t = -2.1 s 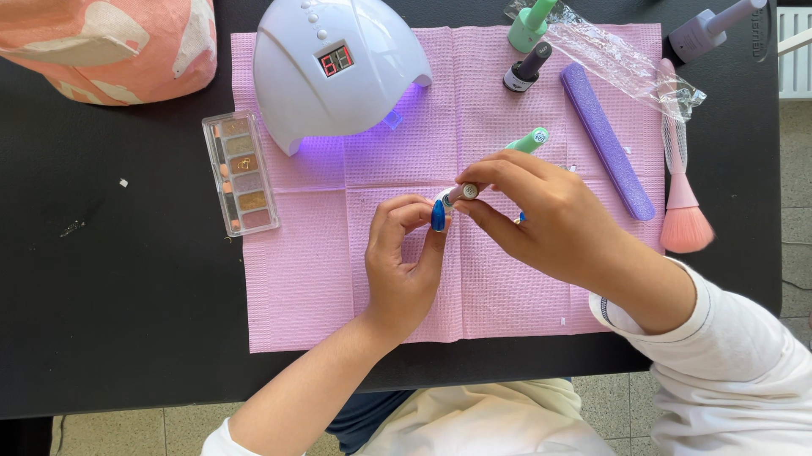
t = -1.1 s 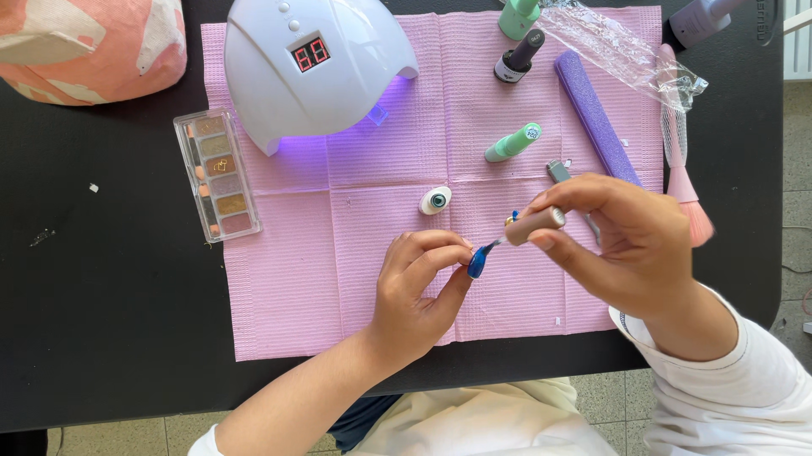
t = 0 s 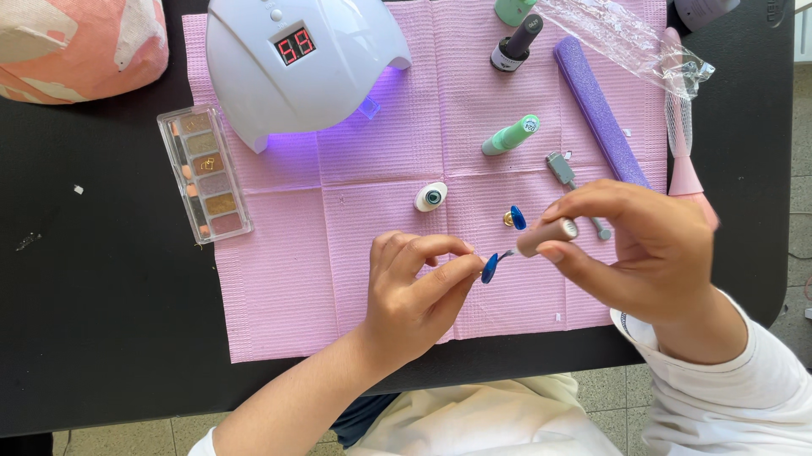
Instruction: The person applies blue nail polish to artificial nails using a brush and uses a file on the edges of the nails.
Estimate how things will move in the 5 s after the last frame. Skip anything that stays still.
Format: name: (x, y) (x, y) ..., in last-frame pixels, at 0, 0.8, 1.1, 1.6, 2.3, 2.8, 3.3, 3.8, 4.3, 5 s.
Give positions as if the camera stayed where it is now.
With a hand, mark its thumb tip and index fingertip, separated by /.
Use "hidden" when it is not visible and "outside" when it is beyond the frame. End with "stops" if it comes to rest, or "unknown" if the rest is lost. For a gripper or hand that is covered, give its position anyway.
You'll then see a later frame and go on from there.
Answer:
mauve polish cap with brush: (544, 237) (547, 246) (547, 249) (533, 256) (554, 253) (540, 261) (557, 237) (542, 270) (547, 254) (545, 249)
left hand: (475, 261)/(480, 262) (478, 263)/(485, 265) (479, 265)/(486, 265) (478, 262)/(485, 265) (486, 274)/(481, 265) (488, 279)/(483, 270) (486, 280)/(484, 272) (486, 276)/(490, 275) stops
right hand: (541, 249)/(555, 213) (541, 267)/(559, 222) (540, 268)/(563, 225) (523, 278)/(537, 240) (555, 268)/(566, 228) (542, 277)/(554, 239) (560, 251)/(573, 213) (543, 288)/(553, 246) (544, 269)/(561, 232) (541, 269)/(556, 230)

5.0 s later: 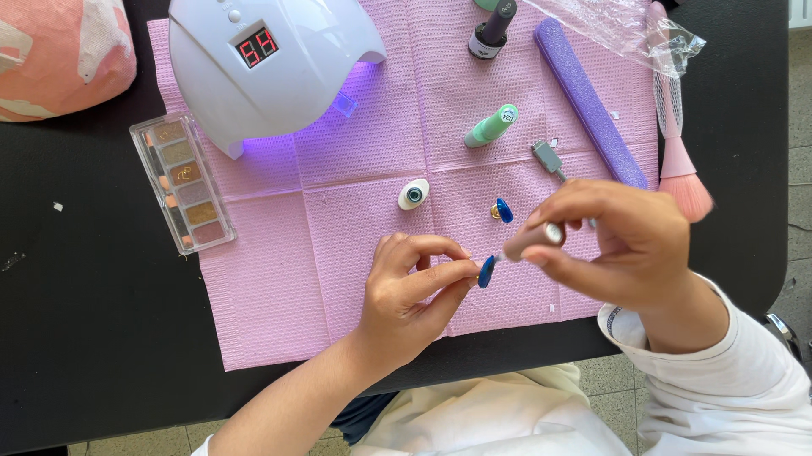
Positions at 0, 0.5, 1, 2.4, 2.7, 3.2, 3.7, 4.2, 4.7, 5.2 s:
blue artificial nail on gold stand: (486, 271) (485, 274) (391, 232) (448, 266) (471, 273) (483, 280) (490, 277) (492, 280) stops
mauve polish cap with brush: (532, 241) (565, 201) (449, 189) (418, 197) stops
gray nail magnet wand: (558, 172) (558, 172) (558, 172) (558, 172) (558, 172) (565, 170) (547, 228) (536, 237) (523, 246) (520, 252)
left hand: (476, 270)/(478, 270) (475, 274)/(478, 272) (402, 234)/(387, 231) (452, 271)/(444, 259) (469, 274)/(468, 263) (472, 274)/(474, 270) (480, 273)/(484, 266) (484, 278)/(485, 271) stops
right hand: (527, 263)/(541, 222) (560, 213)/(571, 179) (451, 202)/(442, 173) (564, 149)/(567, 131) (542, 208)/(534, 182) (576, 183)/(577, 169) (557, 234)/(551, 225) (556, 249)/(543, 239) (552, 258)/(530, 250) (551, 260)/(528, 255)

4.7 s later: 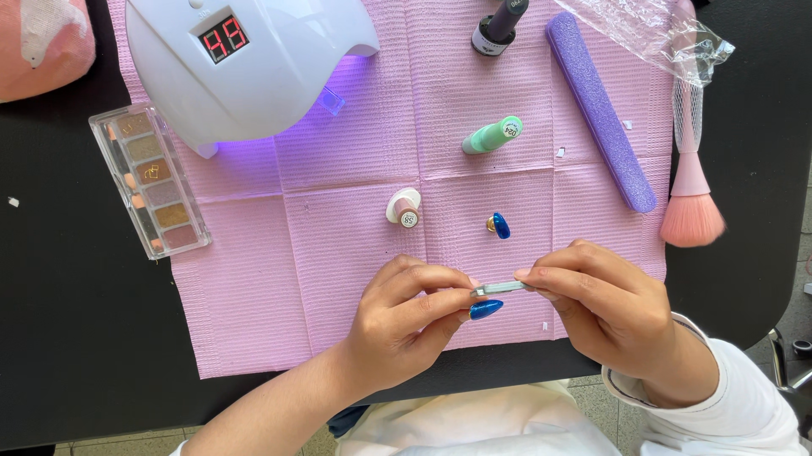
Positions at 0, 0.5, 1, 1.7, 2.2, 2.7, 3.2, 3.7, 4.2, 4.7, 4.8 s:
blue artificial nail on gold stand: (485, 309) (483, 309) (479, 312) (481, 304) (482, 306) (484, 307) (474, 309) (466, 309) (460, 306) (457, 300) (458, 300)
gray nail magnet wand: (518, 285) (514, 291) (516, 293) (514, 322) (513, 319) (513, 320) (554, 192) (543, 194) stops
left hand: (472, 301)/(478, 298) (468, 301)/(473, 298) (468, 299)/(474, 299) (469, 298)/(470, 296) (467, 298)/(475, 298) (466, 298)/(478, 298) (465, 297)/(464, 304) (461, 302)/(457, 307) (463, 306)/(451, 305) (473, 328)/(449, 304) (473, 328)/(449, 304)
right hand: (549, 283)/(525, 274) (548, 285)/(523, 280) (549, 287)/(526, 280) (542, 307)/(528, 307) (540, 306)/(528, 305) (540, 308)/(528, 306) (579, 192)/(572, 190) (552, 197)/(556, 191) stops

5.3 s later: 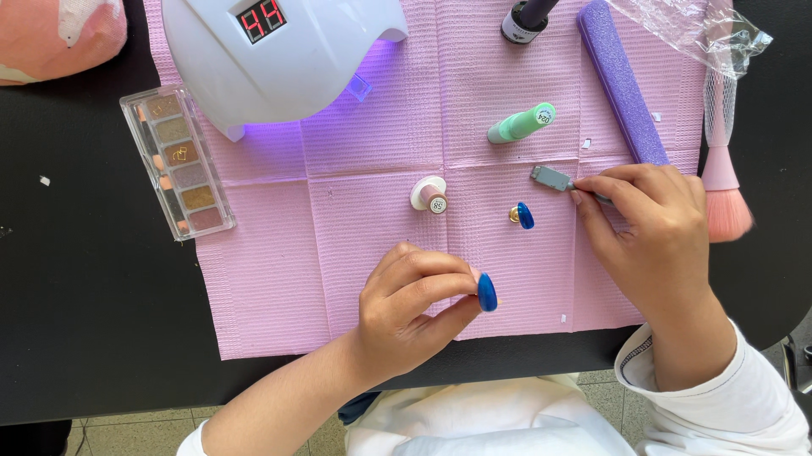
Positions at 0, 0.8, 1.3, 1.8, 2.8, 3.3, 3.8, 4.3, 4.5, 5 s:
blue artificial nail on gold stand: (486, 293) (483, 287) (475, 276) (465, 269) (452, 271) (406, 238) (398, 216) stops
mauve polish cap with brush: (434, 200) (434, 200) (434, 200) (434, 200) (434, 200) (434, 200) (436, 203) (454, 193) (457, 190) (450, 197)
left hand: (489, 291)/(476, 287) (493, 299)/(475, 290) (492, 300)/(471, 284) (480, 294)/(463, 278) (477, 291)/(449, 277) (434, 252)/(411, 244) (420, 228)/(403, 221) stops
right hand: (579, 189)/(583, 185) (579, 189)/(583, 185) (580, 188)/(583, 184) (579, 187)/(582, 183) (578, 188)/(584, 184) (558, 204)/(572, 195) (428, 210)/(435, 192) (441, 208)/(444, 180) stops

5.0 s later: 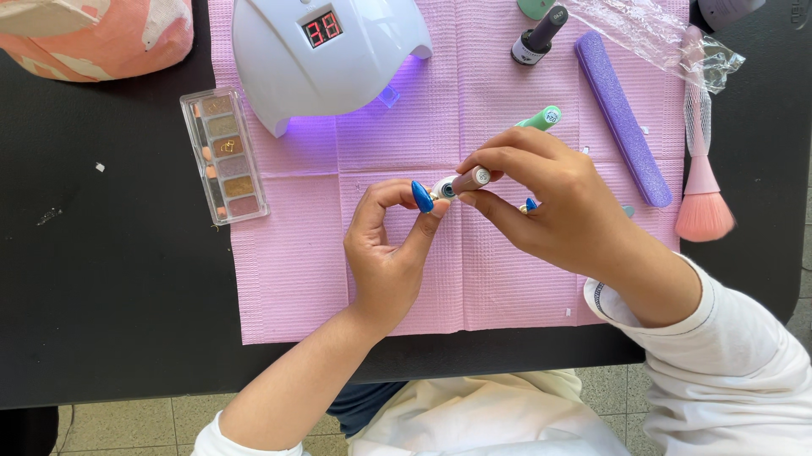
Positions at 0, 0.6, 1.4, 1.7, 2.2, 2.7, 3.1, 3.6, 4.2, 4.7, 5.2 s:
blue artificial nail on gold stand: (422, 196) (422, 197) (423, 199) (426, 200) (421, 199) (440, 206) (463, 227) stops
mauve polish cap with brush: (471, 180) (472, 179) (477, 170) (477, 170) (480, 175) (537, 162) (522, 200) (525, 178) (513, 202) (512, 187) (520, 176)
left hand: (441, 204)/(426, 201) (440, 204)/(426, 201) (442, 205)/(427, 201) (443, 206)/(429, 202) (441, 206)/(427, 200) (457, 219)/(445, 208) (477, 242)/(467, 227) stops
right hand: (461, 191)/(465, 170) (462, 190)/(466, 171) (461, 187)/(473, 164) (458, 186)/(478, 165) (462, 188)/(482, 173) (507, 183)/(524, 166) (501, 220)/(517, 202) (503, 198)/(517, 179) (493, 226)/(511, 201) (492, 209)/(506, 190) (499, 195)/(510, 182)

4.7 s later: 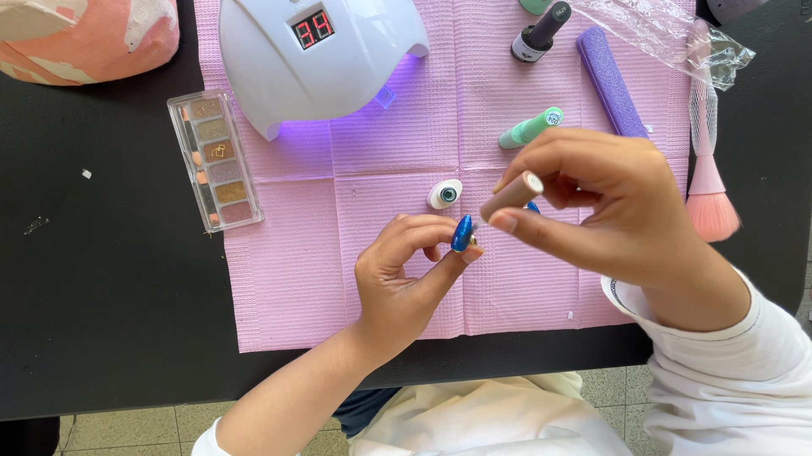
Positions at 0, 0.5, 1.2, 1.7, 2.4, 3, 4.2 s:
blue artificial nail on gold stand: (462, 234) (464, 233) (465, 234) (465, 236) (431, 207) (469, 238) (472, 243)
mauve polish cap with brush: (510, 198) (518, 185) (518, 185) (537, 163) (508, 182) (540, 209) (564, 172)
left hand: (475, 252)/(463, 240) (477, 249)/(467, 240) (478, 252)/(467, 240) (478, 252)/(468, 240) (432, 199)/(418, 204) (462, 234)/(457, 233) (468, 238)/(463, 236)
right hand: (489, 220)/(504, 199) (496, 205)/(507, 191) (497, 208)/(507, 191) (515, 178)/(526, 167) (492, 202)/(495, 175) (518, 228)/(531, 202) (530, 192)/(554, 171)

